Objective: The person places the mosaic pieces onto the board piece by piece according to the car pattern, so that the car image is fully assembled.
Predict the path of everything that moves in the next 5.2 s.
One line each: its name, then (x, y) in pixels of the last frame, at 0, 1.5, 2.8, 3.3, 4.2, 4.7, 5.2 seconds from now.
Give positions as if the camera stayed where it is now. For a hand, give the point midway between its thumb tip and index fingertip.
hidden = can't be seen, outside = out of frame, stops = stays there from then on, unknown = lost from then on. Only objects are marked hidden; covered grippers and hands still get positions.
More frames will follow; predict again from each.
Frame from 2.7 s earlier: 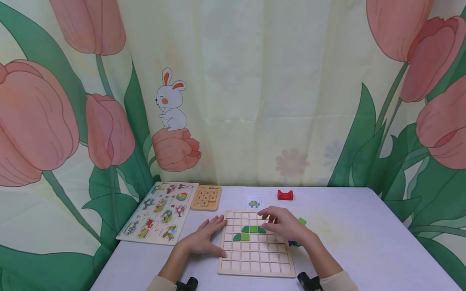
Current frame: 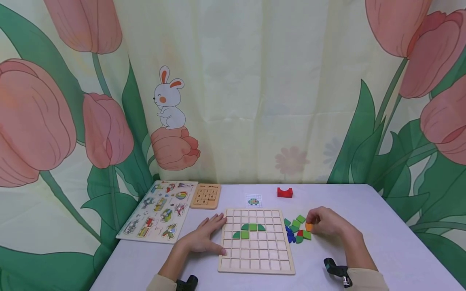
orange square tile: (309, 227) (270, 215) (253, 232) stops
right hand: (312, 229) (271, 213) (253, 233) (252, 235) (253, 237) (263, 223) (280, 214)

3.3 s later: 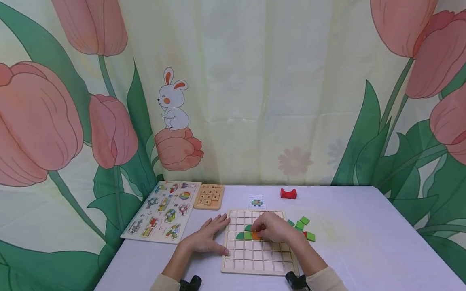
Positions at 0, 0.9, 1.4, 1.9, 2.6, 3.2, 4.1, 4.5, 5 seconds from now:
right hand: (255, 236) (256, 238) (266, 224) (283, 215) (304, 233) stops

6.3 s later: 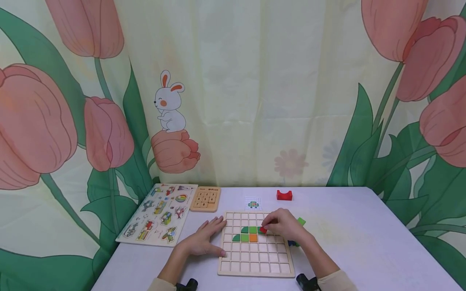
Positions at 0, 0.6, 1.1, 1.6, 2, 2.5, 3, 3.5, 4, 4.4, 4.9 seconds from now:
right hand: (265, 228) (263, 237) (264, 240) (263, 242) (262, 243) (264, 232) (286, 215) (298, 232) (300, 243) stops

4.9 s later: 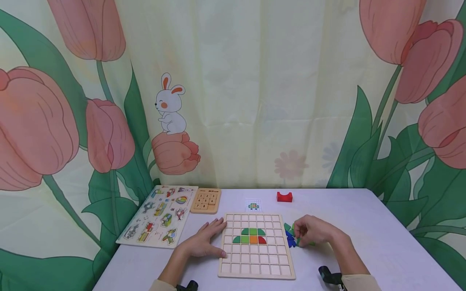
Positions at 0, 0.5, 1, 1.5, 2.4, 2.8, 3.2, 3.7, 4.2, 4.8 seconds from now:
dark green quarter-circle tile: (297, 240) (287, 223) (272, 223) (268, 228) (271, 240) stops
right hand: (301, 243) (287, 224) (273, 222) (268, 226) (270, 239) (271, 241) (271, 237) (284, 218) (291, 222) (295, 232)

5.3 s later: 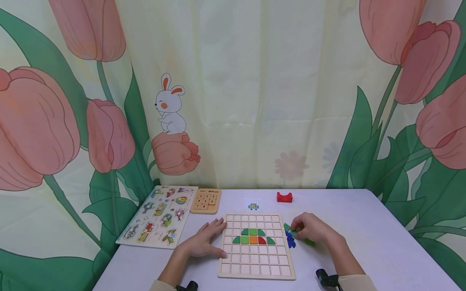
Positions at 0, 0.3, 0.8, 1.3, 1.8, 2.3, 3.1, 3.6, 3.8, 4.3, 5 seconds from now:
dark green quarter-circle tile: (293, 234) (294, 235) (291, 227) (271, 224) (258, 228) (250, 227) (238, 246) stops
right hand: (296, 236) (297, 237) (294, 229) (274, 223) (260, 227) (250, 230) (239, 246) (235, 248) (235, 250) (235, 250) (238, 245)

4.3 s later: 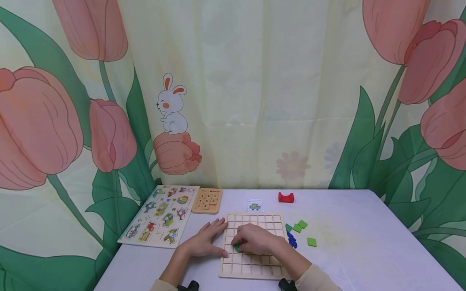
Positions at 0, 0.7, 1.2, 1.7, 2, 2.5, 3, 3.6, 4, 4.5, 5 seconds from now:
light green square tile: (312, 242) (312, 242) (312, 242) (312, 242) (312, 242) (312, 242) (311, 241) (306, 239) (304, 238) (301, 236) (290, 220)
right hand: (236, 251) (240, 245) (256, 227) (277, 217) (289, 220) (306, 235) (312, 242) (307, 242) (305, 240) (303, 237) (291, 221)

